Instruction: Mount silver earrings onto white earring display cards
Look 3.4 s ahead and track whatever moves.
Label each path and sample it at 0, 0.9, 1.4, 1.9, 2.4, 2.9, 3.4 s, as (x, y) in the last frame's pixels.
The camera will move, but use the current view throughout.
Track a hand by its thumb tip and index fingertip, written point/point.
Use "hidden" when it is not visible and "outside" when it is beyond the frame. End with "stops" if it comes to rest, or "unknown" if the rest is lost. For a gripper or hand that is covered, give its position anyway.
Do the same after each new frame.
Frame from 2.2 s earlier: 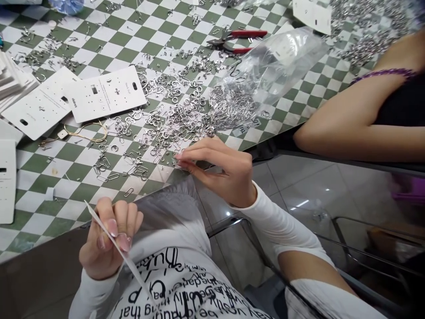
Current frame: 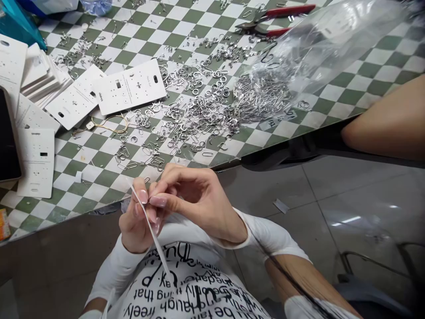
white earring display card: (150, 228) (161, 224) (155, 234) (157, 232) (161, 229) (149, 215) (137, 214)
small silver earring piece: (149, 199) (152, 206) (151, 206) (152, 207) (154, 212) hidden hidden
left hand: (146, 202)/(142, 206) (152, 214)/(145, 205) (148, 208)/(141, 203) (149, 209)/(146, 204) (150, 217)/(148, 207) (159, 218)/(159, 216) (135, 212)/(135, 212)
right hand: (149, 216)/(154, 200) (152, 231)/(156, 209) (159, 212)/(158, 197) (156, 220)/(160, 206) (155, 215)/(159, 214) (199, 104)/(201, 102) (182, 114)/(185, 118)

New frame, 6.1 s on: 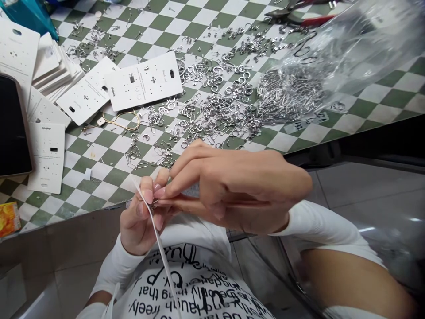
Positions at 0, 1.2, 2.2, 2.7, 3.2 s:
white earring display card: (155, 232) (159, 228) (161, 224) stops
small silver earring piece: (153, 203) (156, 203) (158, 204) (161, 205) (160, 210)
left hand: (147, 204)/(147, 200) (157, 205)/(148, 196) (155, 203)/(155, 201) (159, 207)/(156, 205) (154, 207)/(155, 207)
right hand: (171, 190)/(198, 216) (181, 194)/(214, 226) (164, 204)/(166, 204) (167, 208)/(169, 207) (165, 214)/(168, 208)

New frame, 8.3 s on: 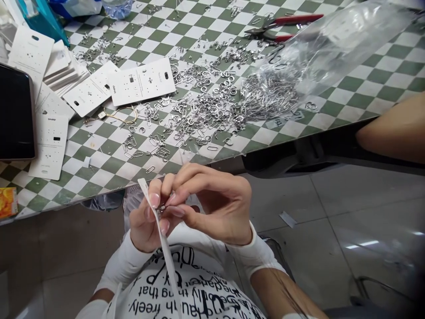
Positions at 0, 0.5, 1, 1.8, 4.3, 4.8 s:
white earring display card: (162, 239) hidden hidden (146, 201) (152, 221) hidden
small silver earring piece: hidden hidden hidden (186, 109) (149, 197) (152, 197)
right hand: (169, 213)/(172, 206) (162, 214)/(167, 209) (186, 198)/(187, 184) (181, 114)/(187, 111) (158, 201)/(209, 216) (163, 197)/(212, 216)

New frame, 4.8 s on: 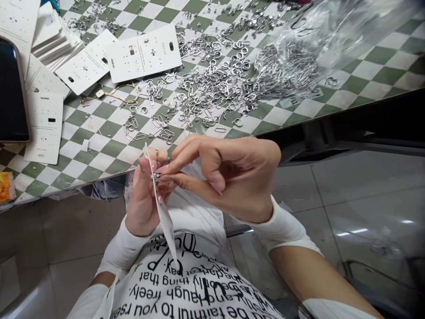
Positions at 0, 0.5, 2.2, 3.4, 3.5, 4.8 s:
white earring display card: hidden hidden (154, 208) (158, 207) (158, 207) (163, 201)
small silver earring piece: (157, 175) (157, 175) (154, 182) (158, 179) (158, 179) (166, 178)
right hand: (169, 176)/(223, 193) (169, 178)/(226, 193) (158, 185)/(165, 186) (165, 180)/(169, 177) (165, 180)/(169, 177) (167, 181)/(171, 180)

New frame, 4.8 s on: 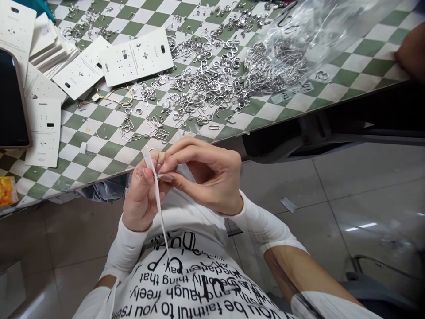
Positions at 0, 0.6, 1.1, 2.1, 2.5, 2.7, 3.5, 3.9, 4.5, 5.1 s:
white earring display card: (158, 198) (159, 194) (152, 204) (161, 193) (162, 171) (162, 160) (140, 182) (143, 180) (142, 178) (144, 166)
silver stud earring: hidden hidden hidden hidden hidden hidden (186, 102) (199, 84) (212, 70) (189, 97)
left hand: (152, 163)/(156, 171) (157, 165)/(157, 172) (145, 163)/(150, 172) (154, 161)/(159, 169) (124, 143)/(148, 163) (122, 159)/(145, 167) (130, 175)/(136, 179) (131, 175)/(143, 182) (132, 174)/(143, 176) (142, 169)/(140, 164)
right hand: (161, 179)/(164, 177) (162, 173)/(160, 172) (161, 175)/(164, 175) (167, 177)/(168, 173) (172, 181)/(186, 188) (174, 172)/(184, 180) (185, 108)/(186, 101) (193, 87)/(202, 90) (214, 63)/(208, 77) (181, 104)/(190, 99)

